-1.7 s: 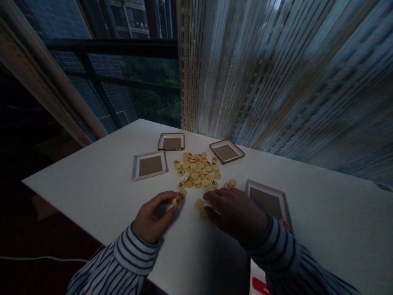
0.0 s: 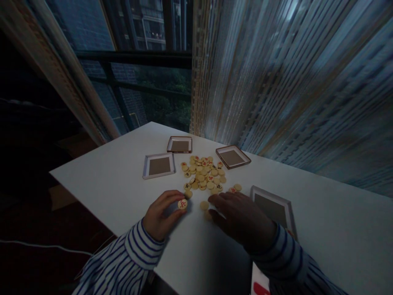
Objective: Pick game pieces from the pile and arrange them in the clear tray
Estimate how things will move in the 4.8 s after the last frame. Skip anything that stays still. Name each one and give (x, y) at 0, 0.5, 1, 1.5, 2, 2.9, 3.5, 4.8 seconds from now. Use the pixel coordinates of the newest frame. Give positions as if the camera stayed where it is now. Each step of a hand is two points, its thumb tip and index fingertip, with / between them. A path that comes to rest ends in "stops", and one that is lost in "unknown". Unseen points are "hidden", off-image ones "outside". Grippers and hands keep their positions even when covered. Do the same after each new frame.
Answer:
round wooden chess piece with red character: (182, 204) (197, 210) (234, 215) (257, 202) (253, 200) (271, 196) hidden hidden
left hand: (184, 208)/(185, 199) (197, 215)/(201, 204) (232, 221)/(239, 208) (259, 208)/(260, 196) (257, 203)/(252, 196) (252, 197)/(248, 194) (249, 197)/(246, 195) (247, 195)/(246, 195)
right hand: (213, 211)/(212, 209) (214, 211)/(211, 215) (240, 216)/(231, 219) (264, 205)/(257, 204) (258, 210)/(256, 199) (273, 202)/(268, 195) (262, 214)/(258, 213) (256, 214)/(257, 217)

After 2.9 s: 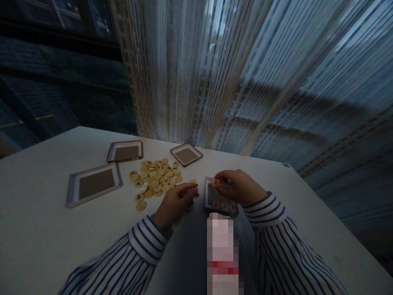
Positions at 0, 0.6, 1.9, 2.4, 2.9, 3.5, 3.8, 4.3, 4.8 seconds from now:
round wooden chess piece with red character: (216, 183) hidden hidden hidden hidden hidden (209, 203) stops
left hand: (199, 189)/(198, 187) (198, 189)/(198, 188) (197, 188)/(197, 188) (197, 188)/(197, 187) (197, 189)/(197, 187) (197, 188)/(197, 187) (197, 187)/(196, 186) (196, 187)/(195, 187) (192, 185)/(191, 186)
right hand: (217, 187)/(214, 182) (213, 200)/(210, 200) (208, 202)/(210, 204) (209, 202)/(211, 202) (210, 203)/(211, 204) (213, 196)/(212, 198) (223, 168)/(219, 167) (233, 176)/(228, 174) (244, 190)/(238, 187)

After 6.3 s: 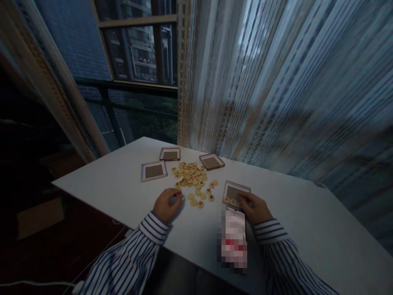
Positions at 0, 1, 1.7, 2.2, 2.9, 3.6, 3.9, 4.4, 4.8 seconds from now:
round wooden chess piece with black character: (191, 197) hidden hidden (192, 193) (191, 189) stops
left hand: (181, 195)/(183, 193) (188, 196)/(197, 190) (191, 195)/(196, 193) (189, 192)/(195, 188) (190, 190)/(195, 184) (189, 189)/(194, 184) (189, 190)/(193, 185) stops
right hand: (241, 198)/(237, 196) (207, 189)/(205, 192) (208, 191)/(206, 193) (208, 191)/(207, 193) (209, 191)/(206, 193) stops

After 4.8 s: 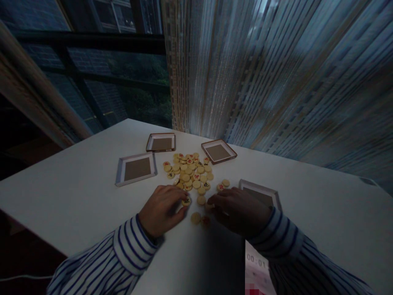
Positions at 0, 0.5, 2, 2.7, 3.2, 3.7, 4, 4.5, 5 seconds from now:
round wooden chess piece: (196, 218) (196, 218) (195, 218) (195, 216) (195, 214) (197, 205) stops
left hand: (183, 206)/(189, 200) (185, 205)/(188, 197) (184, 206)/(187, 198) (183, 204)/(188, 197) (181, 202)/(186, 196) (181, 200)/(185, 194) (180, 201)/(184, 195) (183, 207)/(187, 197) (189, 213)/(190, 202)
right hand: (215, 212)/(208, 208) (213, 213)/(208, 211) (198, 221)/(196, 215) (195, 226)/(194, 216) (197, 221)/(195, 216) (198, 211)/(189, 204) (200, 205)/(190, 201) (199, 212)/(196, 204) (197, 212)/(194, 205)

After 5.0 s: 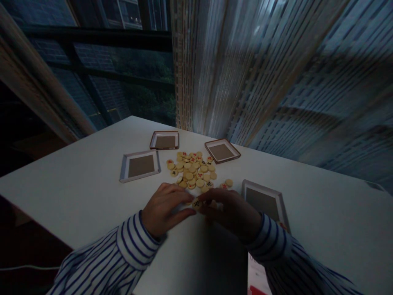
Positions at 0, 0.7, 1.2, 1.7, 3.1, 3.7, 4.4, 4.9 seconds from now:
round wooden chess piece with black character: (195, 205) (196, 207) (196, 207) (196, 210) stops
left hand: (193, 211)/(193, 201) (194, 214)/(195, 203) (193, 212)/(196, 204) (192, 214)/(196, 208) (191, 216)/(197, 210) (193, 216)/(200, 204) (200, 188)/(203, 187) (197, 185)/(200, 185)
right hand: (200, 211)/(197, 204) (200, 212)/(198, 207) (205, 205)/(201, 202) (213, 196)/(208, 194) (215, 205)/(213, 206) (224, 198)/(218, 196) (220, 205)/(216, 205) (214, 209)/(215, 210)

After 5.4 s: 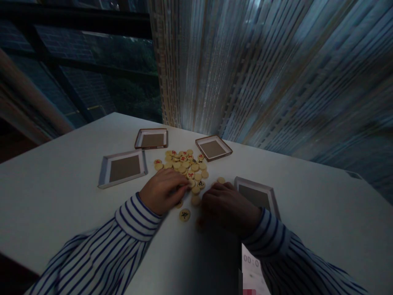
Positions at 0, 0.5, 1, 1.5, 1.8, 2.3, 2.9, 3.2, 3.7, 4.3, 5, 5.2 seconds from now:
round wooden chess piece: hidden (206, 203) (207, 199) (206, 196) (207, 196) (207, 198) (206, 201) (206, 203) (206, 204) hidden hidden hidden
left hand: (186, 186)/(190, 186) (187, 186)/(189, 187) (186, 187)/(190, 187) (185, 187)/(188, 186) (185, 187)/(188, 186) (186, 187)/(188, 186) (187, 189)/(189, 188) (187, 192)/(193, 188) (188, 193)/(193, 189) (191, 200)/(198, 194) (194, 203)/(203, 201) (194, 203)/(202, 199)
right hand: (204, 211)/(206, 211) (204, 211)/(207, 211) (206, 203)/(202, 202) (209, 199)/(198, 187) (210, 198)/(201, 190) (208, 202)/(203, 197) (208, 206)/(207, 206) (209, 209)/(208, 208) (209, 211)/(208, 211) (207, 210)/(207, 206) (208, 204)/(209, 199) (208, 203)/(210, 199)

